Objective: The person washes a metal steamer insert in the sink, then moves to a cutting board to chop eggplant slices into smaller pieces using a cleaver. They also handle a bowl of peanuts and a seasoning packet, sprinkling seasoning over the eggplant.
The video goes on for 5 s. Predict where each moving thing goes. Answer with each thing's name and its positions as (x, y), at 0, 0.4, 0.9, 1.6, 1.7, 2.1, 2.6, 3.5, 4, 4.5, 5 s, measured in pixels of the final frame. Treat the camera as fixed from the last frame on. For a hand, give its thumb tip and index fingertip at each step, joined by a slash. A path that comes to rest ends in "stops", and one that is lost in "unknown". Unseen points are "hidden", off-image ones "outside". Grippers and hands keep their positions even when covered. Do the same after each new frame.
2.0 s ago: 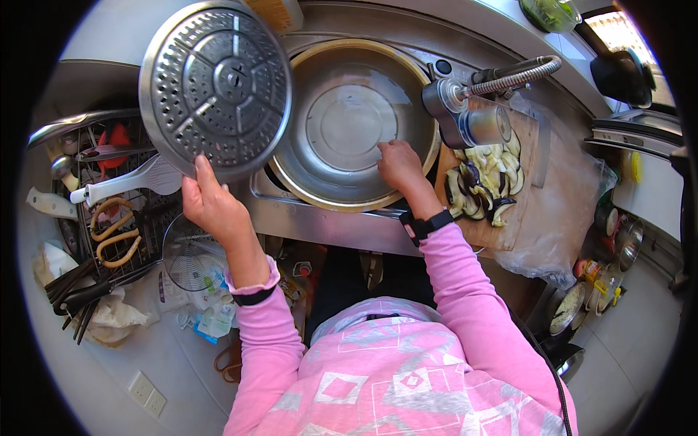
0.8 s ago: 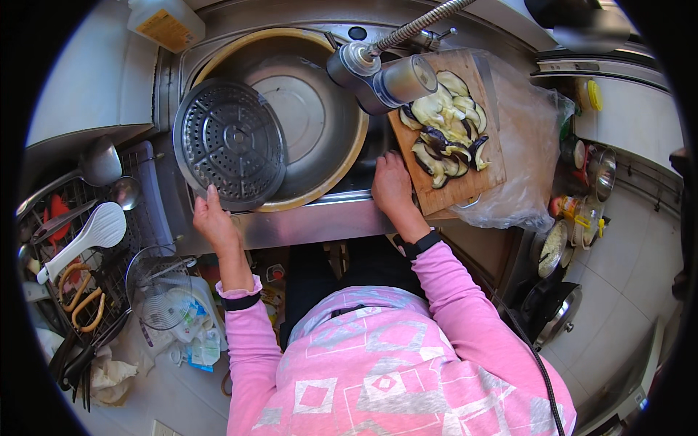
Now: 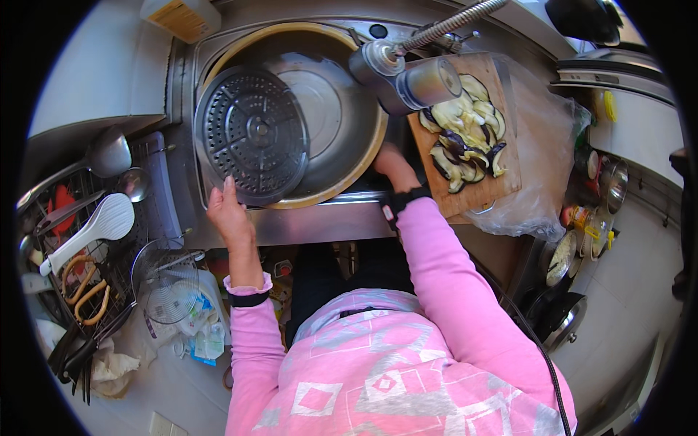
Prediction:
perforated metal steamer insert: (253, 135) (257, 142) (244, 138) (257, 139) (257, 138) (244, 146) (260, 137) (236, 129) (242, 113) (244, 127) (225, 150)
steel wool scrubber: hidden (349, 168) (279, 127) (304, 144) (262, 151) (308, 115) (195, 133) (286, 137) (248, 162) (232, 175) (274, 128)
left hand: (226, 177)/(232, 190) (231, 187)/(233, 191) (237, 198)/(231, 193) (244, 183)/(239, 175) (246, 181)/(240, 174) (233, 197)/(226, 189) (238, 197)/(231, 185) (220, 178)/(213, 169) (219, 160)/(219, 154) (213, 173)/(214, 169) (194, 210)/(192, 202)
right hand: (367, 160)/(368, 155) (375, 184)/(368, 171) (291, 141)/(290, 139) (312, 147)/(312, 144) (276, 165)/(271, 151) (313, 129)/(315, 127) (212, 157)/(203, 141) (290, 160)/(292, 151) (266, 183)/(263, 175) (251, 188)/(250, 174) (292, 142)/(289, 122)

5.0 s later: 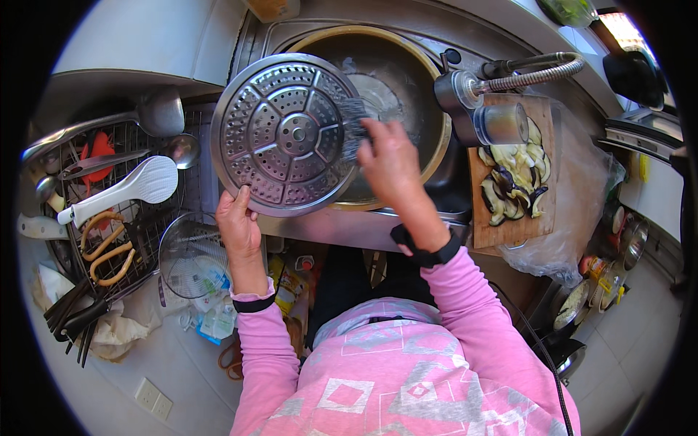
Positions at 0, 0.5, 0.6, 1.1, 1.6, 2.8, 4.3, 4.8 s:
perforated metal steamer insert: (290, 134) (287, 139) (285, 147) (308, 205) (307, 194) (274, 149) (228, 119) (197, 53)
steel wool scrubber: (351, 125) (375, 113) (384, 135) (409, 140) (382, 137) (360, 116) (421, 186) (426, 206)
left hand: (244, 187)/(243, 179) (241, 203)/(241, 192) (245, 213)/(242, 203) (281, 241)/(283, 229) (268, 226)/(276, 210) (253, 211)/(247, 194) (189, 196)/(178, 181) (168, 107)/(160, 98)
right hand: (367, 143)/(367, 122) (386, 115)/(384, 113) (395, 134)/(392, 130) (422, 148)/(421, 136) (397, 138)/(398, 139) (372, 119)/(373, 119) (433, 195)/(432, 182) (434, 213)/(434, 201)

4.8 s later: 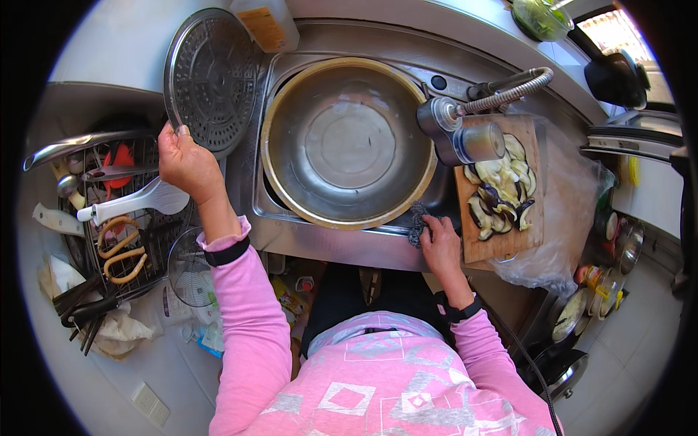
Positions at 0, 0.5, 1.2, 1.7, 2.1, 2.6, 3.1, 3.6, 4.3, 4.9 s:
perforated metal steamer insert: (213, 84) (224, 60) (255, 35) stops
steel wool scrubber: (418, 223) (438, 220) (433, 195) hidden hidden hidden hidden hidden hidden hidden
small wooden cutting board: (498, 190) (498, 190) (498, 190) (497, 188) (495, 197) (499, 200) (498, 198) (501, 199) (484, 203) (484, 195)
pile of eggplant slices: (499, 186) (499, 186) (499, 186) (487, 178) (486, 185) (489, 186) (488, 185) (490, 185) (473, 195) (474, 188)
cleaver with wooden handle: hidden (546, 156) (546, 156) (546, 156) (546, 156) (546, 156) (546, 156) (546, 156) (550, 150) (581, 194)
left hand: (182, 128)/(175, 118) (191, 104)/(168, 105) (328, 179)/(330, 165) (456, 196)/(449, 171) (450, 184)/(452, 173) (448, 162)/(454, 165) (438, 154)/(447, 161) (453, 170)/(453, 161) (441, 199)/(441, 183) (442, 189)/(443, 172)
right hand: (426, 230)/(426, 218) (439, 229)/(441, 221) (504, 252)/(509, 241) (529, 222)/(531, 224) (512, 245)/(510, 244) (514, 257)/(513, 255) (514, 258)/(514, 257) (517, 250)/(514, 248) (539, 200)/(545, 193) (564, 239)/(567, 240)

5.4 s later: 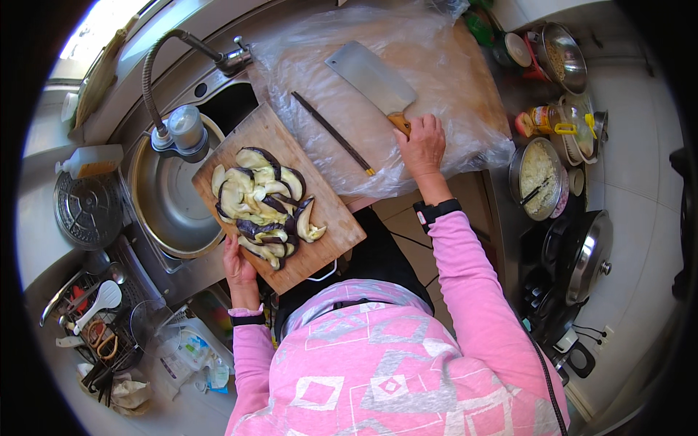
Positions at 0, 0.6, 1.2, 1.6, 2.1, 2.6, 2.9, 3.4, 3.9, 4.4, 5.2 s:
small wooden cutting board: (278, 202) (277, 193) (329, 135) (328, 128) (325, 129) (297, 163) (307, 150) (361, 120) (356, 115) stops
pile of eggplant slices: (265, 206) (264, 198) (322, 128) (319, 124) (318, 123) (288, 165) (293, 154) (354, 115) (351, 106) stops
cleaver with wooden handle: (375, 81) (386, 82) (386, 82) (386, 82) (386, 82) (353, 73) (368, 63) (425, 44) (401, 78) (293, 129) (269, 176)
pair of dark chopsticks: (333, 133) (327, 120) (394, 100) (389, 106) (414, 103) (352, 113) (391, 106) (458, 103) (409, 149) (283, 227) (435, 88)
clear plastic sheet: (382, 104) (382, 104) (415, 84) (409, 83) (404, 92) (381, 96) stops
left hand: (235, 236)/(234, 223) (235, 229)/(233, 217) (278, 150)/(279, 142) (274, 145)/(276, 137) (275, 143)/(276, 137) (252, 195)/(250, 183) (253, 190)/(253, 176) (307, 135)/(309, 126) (298, 124)/(299, 118) (281, 138)/(303, 152) (275, 193)/(281, 189)
right hand: (400, 129)/(411, 122) (361, 150)/(360, 146) (408, 138)/(421, 136) (420, 138)/(428, 132) (440, 137)/(446, 130) (395, 133)/(398, 131) (423, 134)/(431, 133) (467, 138)/(480, 138) (442, 158)/(458, 162) (346, 203)/(361, 199) (445, 126)/(453, 133)

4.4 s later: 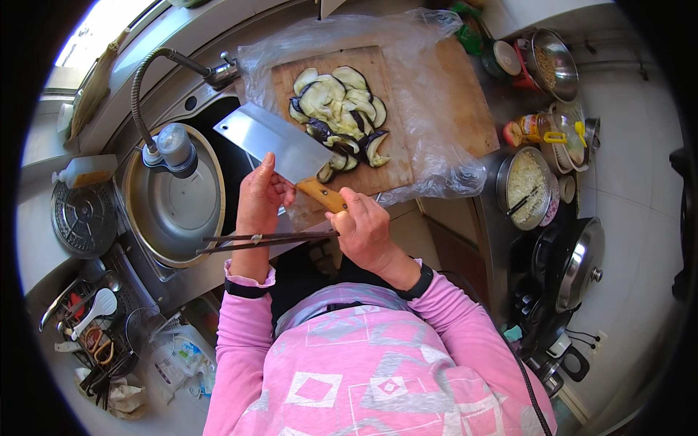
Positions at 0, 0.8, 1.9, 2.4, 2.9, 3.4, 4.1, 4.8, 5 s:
cleaver with wooden handle: (277, 146) (256, 190) (301, 163) (377, 86) (343, 104) (347, 99) (375, 98) (349, 115) (356, 98)
pair of dark chopsticks: (268, 241) (421, 100) (412, 76) stops
left hand: (266, 154)/(288, 167) (262, 206)/(268, 202) (311, 180)/(316, 183) (315, 162)/(298, 139) (313, 156)/(294, 134) (296, 156)/(295, 138) (310, 154)/(294, 133) (329, 141)/(315, 123) (317, 149)/(307, 134)
right hand: (329, 218)/(343, 214) (430, 138)/(439, 145) (381, 198)/(380, 164) (388, 152)/(394, 146) (361, 162)/(371, 154) (366, 169)/(375, 158) (382, 160)/(392, 154) (371, 166)/(380, 158) (377, 160)/(386, 152)

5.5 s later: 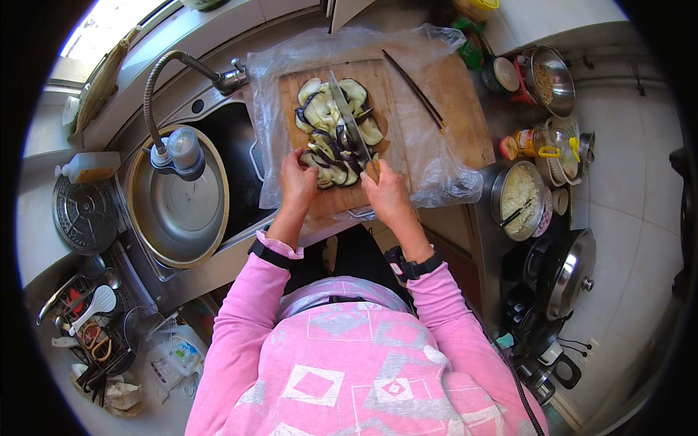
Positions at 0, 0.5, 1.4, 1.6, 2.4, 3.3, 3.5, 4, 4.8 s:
cleaver with wooden handle: (349, 120) (347, 126) (365, 107) (357, 112) (337, 151) (369, 106) (363, 91) (363, 78) (395, 78)
left hand: (311, 168)/(301, 151) (312, 170)/(304, 153) (327, 161)/(326, 155) (327, 166)/(322, 154) (302, 184)/(298, 175) (316, 194)/(310, 179) (320, 192)/(316, 179) stops
right hand: (361, 174)/(372, 166) (356, 180)/(369, 173) (371, 162)/(380, 161) (362, 168)/(373, 163) (348, 200)/(360, 190) (391, 162)/(399, 139) (387, 133)/(387, 114) (397, 99)/(395, 95) (408, 118)/(407, 109)

